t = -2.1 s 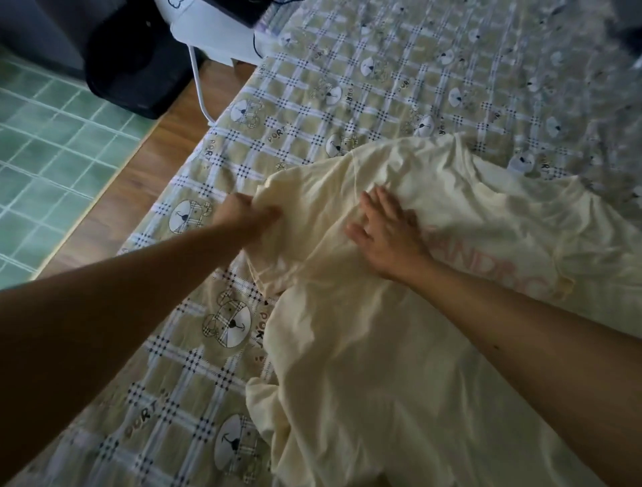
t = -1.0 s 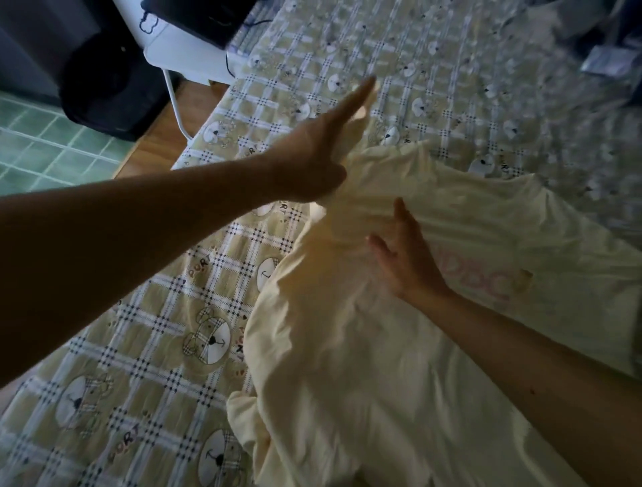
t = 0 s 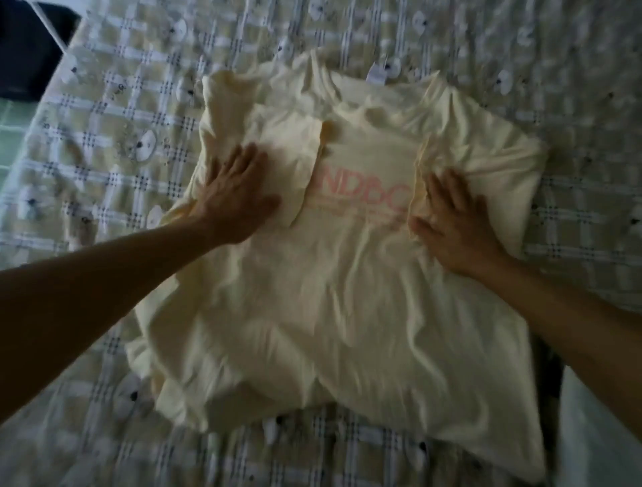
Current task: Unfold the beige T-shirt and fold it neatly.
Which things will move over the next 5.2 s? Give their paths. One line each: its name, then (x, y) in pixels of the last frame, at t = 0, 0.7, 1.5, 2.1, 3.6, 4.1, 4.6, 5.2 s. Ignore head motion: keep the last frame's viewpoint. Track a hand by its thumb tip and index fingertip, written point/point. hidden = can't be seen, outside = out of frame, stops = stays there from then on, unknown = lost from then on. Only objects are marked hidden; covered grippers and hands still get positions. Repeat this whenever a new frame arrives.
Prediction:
beige T-shirt with pink print: (346, 261) (346, 265) (344, 301) (327, 341) (340, 263) (346, 225) (329, 349) (331, 374)
left hand: (280, 195)/(262, 150) (214, 396)/(208, 356) (156, 461)/(179, 401) outside (282, 134)/(271, 50) unknown
right hand: (412, 217)/(430, 176) (468, 406)/(480, 390) (562, 445)/(504, 396) outside (444, 171)/(475, 100) (490, 32)/(529, 25) (488, 397)/(472, 351) (475, 476)/(488, 479)

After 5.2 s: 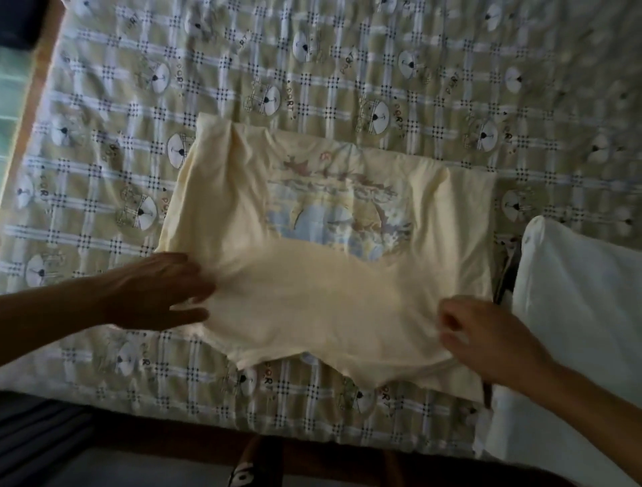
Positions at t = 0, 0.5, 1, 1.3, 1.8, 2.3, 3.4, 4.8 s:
beige T-shirt with pink print: (331, 261) (328, 257) (324, 244) (317, 235) (315, 230) (230, 232) (239, 249) (248, 226)
left hand: (214, 305)/(200, 305) (210, 103)/(211, 114) (194, 95)/(170, 84) (383, 243)/(375, 194) (351, 301)/(346, 271) (163, 184)/(197, 206) (184, 221)/(187, 220) (221, 225)/(203, 181)
right hand: (439, 333)/(448, 333) (476, 164)/(477, 168) (480, 147)/(490, 161) (452, 214)/(463, 206) (418, 221)/(438, 186) (207, 252)/(229, 206) (194, 135)/(207, 113) (302, 205)/(320, 166)

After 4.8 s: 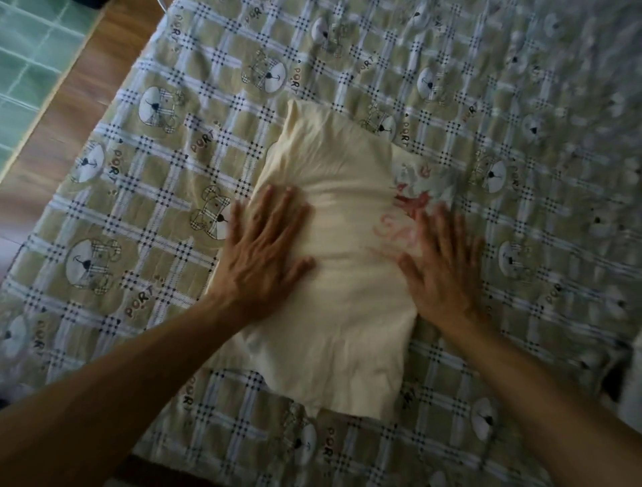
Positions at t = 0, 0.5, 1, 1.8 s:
beige T-shirt with pink print: (336, 261) (332, 266) outside outside
left hand: (311, 256)/(303, 201) (299, 239)/(306, 192) outside outside
right hand: (402, 252)/(425, 213) (379, 291)/(398, 232) outside outside

